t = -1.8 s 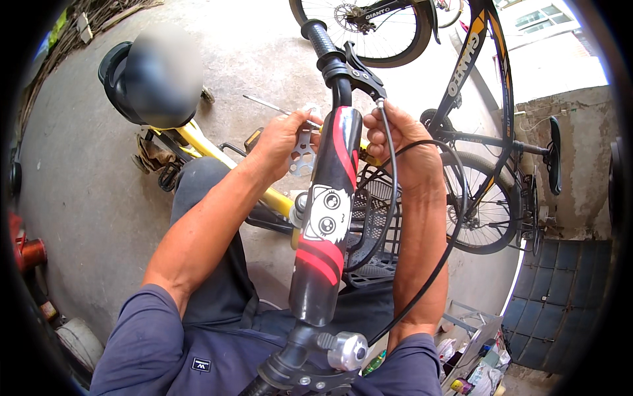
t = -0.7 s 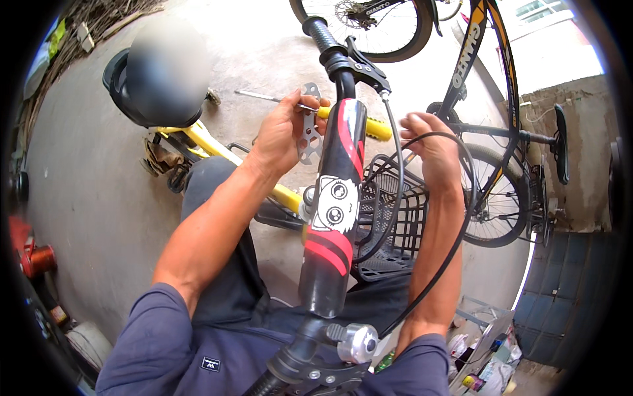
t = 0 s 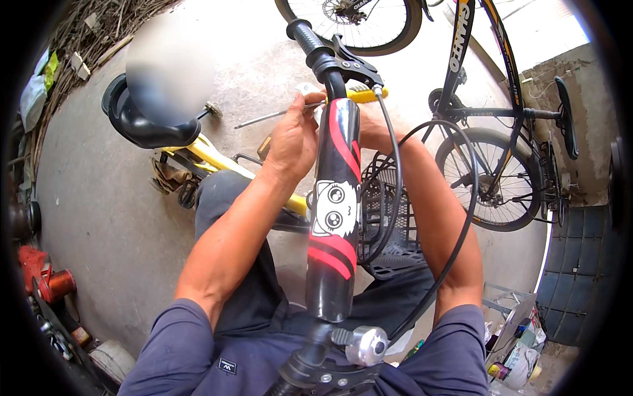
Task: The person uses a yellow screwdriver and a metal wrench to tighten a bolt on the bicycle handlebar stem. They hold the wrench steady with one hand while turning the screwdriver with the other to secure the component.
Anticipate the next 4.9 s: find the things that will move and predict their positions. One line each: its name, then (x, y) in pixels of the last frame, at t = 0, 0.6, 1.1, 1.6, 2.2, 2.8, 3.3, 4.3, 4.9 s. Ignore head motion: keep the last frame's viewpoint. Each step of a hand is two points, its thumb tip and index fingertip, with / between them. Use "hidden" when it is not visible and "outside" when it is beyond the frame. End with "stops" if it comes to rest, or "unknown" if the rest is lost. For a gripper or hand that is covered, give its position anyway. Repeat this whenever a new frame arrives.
yellow-handled screwdriver: (315, 105) (308, 100) (322, 118) (287, 121) (280, 106) (299, 113) (302, 113) (305, 113) (281, 106)
flat metal multi-hole wrench: (315, 107) (320, 104) (360, 95) (397, 88) (386, 103) (388, 111) (384, 108) (409, 101) (403, 107)
yellow child's bicycle with padded handlebar and basket: (334, 208) (334, 208) (334, 208) (334, 208) (317, 203) (320, 206) (320, 205) (326, 201) (315, 200)
left hand: (296, 94)/(320, 97) (291, 87)/(322, 88) (319, 104)/(344, 111) (266, 85)/(284, 112) (289, 99)/(327, 118) (298, 112)/(342, 129) (298, 114)/(349, 130) (298, 113)/(351, 137) (278, 103)/(328, 119)
right hand: (323, 130)/(326, 132) (331, 120)/(333, 119) (366, 123)/(369, 127) (394, 103)/(395, 102) (384, 120)/(377, 117) (383, 122)/(376, 121) (379, 118)/(370, 117) (413, 109)/(408, 100) (414, 115)/(406, 115)

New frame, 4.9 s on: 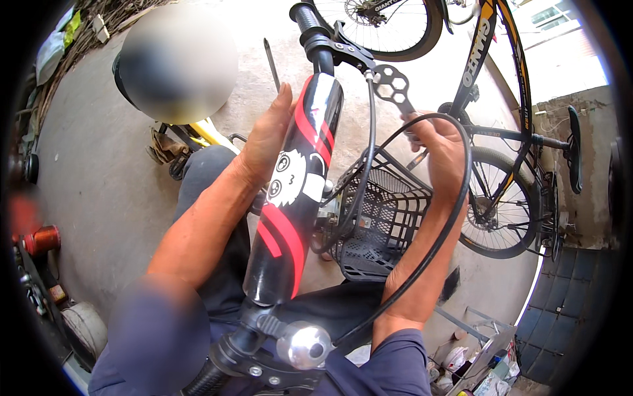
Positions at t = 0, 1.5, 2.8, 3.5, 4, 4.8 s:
yellow-handled screwdriver: (277, 85) (276, 101) (292, 111) (292, 92) (312, 76) (308, 74)
flat metal multi-hole wrench: (404, 105) (437, 100) (402, 99) (392, 109) (394, 107) (402, 99)
yellow child's bicycle with padded handlebar and basket: (294, 182) (294, 180) (340, 200) (331, 199) (333, 195) (327, 196)
left hand: (274, 82)/(323, 105) (293, 91)/(324, 112) (299, 79)/(331, 111) (305, 54)/(335, 83) (331, 50)/(343, 81) (325, 45)/(349, 83)
right hand: (414, 114)/(407, 114) (437, 103)/(430, 97) (382, 111)/(388, 111) (381, 119)/(386, 121) (386, 116)/(388, 120) (393, 105)/(398, 108)

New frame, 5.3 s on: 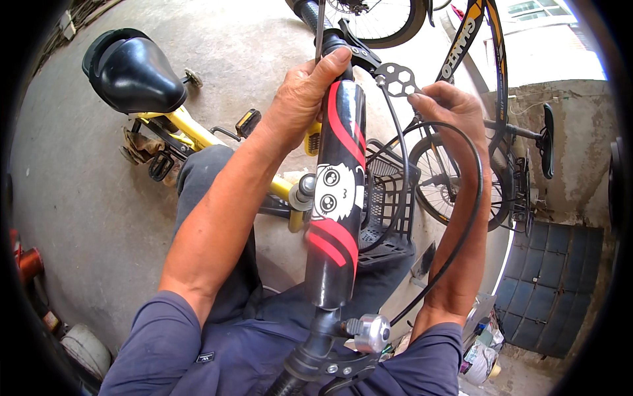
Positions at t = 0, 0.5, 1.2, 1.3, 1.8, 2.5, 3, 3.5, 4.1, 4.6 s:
flat metal multi-hole wrench: (411, 92) (386, 99) (394, 96) (391, 99) (382, 101) (394, 100) (393, 100) (391, 100) (398, 100) (389, 99)
left hand: (344, 49)/(353, 82) (345, 51)/(352, 82) (344, 47)/(351, 81) (345, 48)/(352, 82) (343, 44)/(355, 79) (312, 41)/(348, 77) (335, 50)/(352, 80) (336, 47)/(355, 80) stops
right hand: (408, 98)/(413, 99) (379, 104)/(379, 108) (393, 102)/(394, 107) (386, 105)/(385, 110) (372, 104)/(366, 97) (385, 107)/(385, 106) (384, 103)/(383, 104) (385, 102)/(381, 102) (393, 104)/(389, 104) (382, 100)/(379, 98)

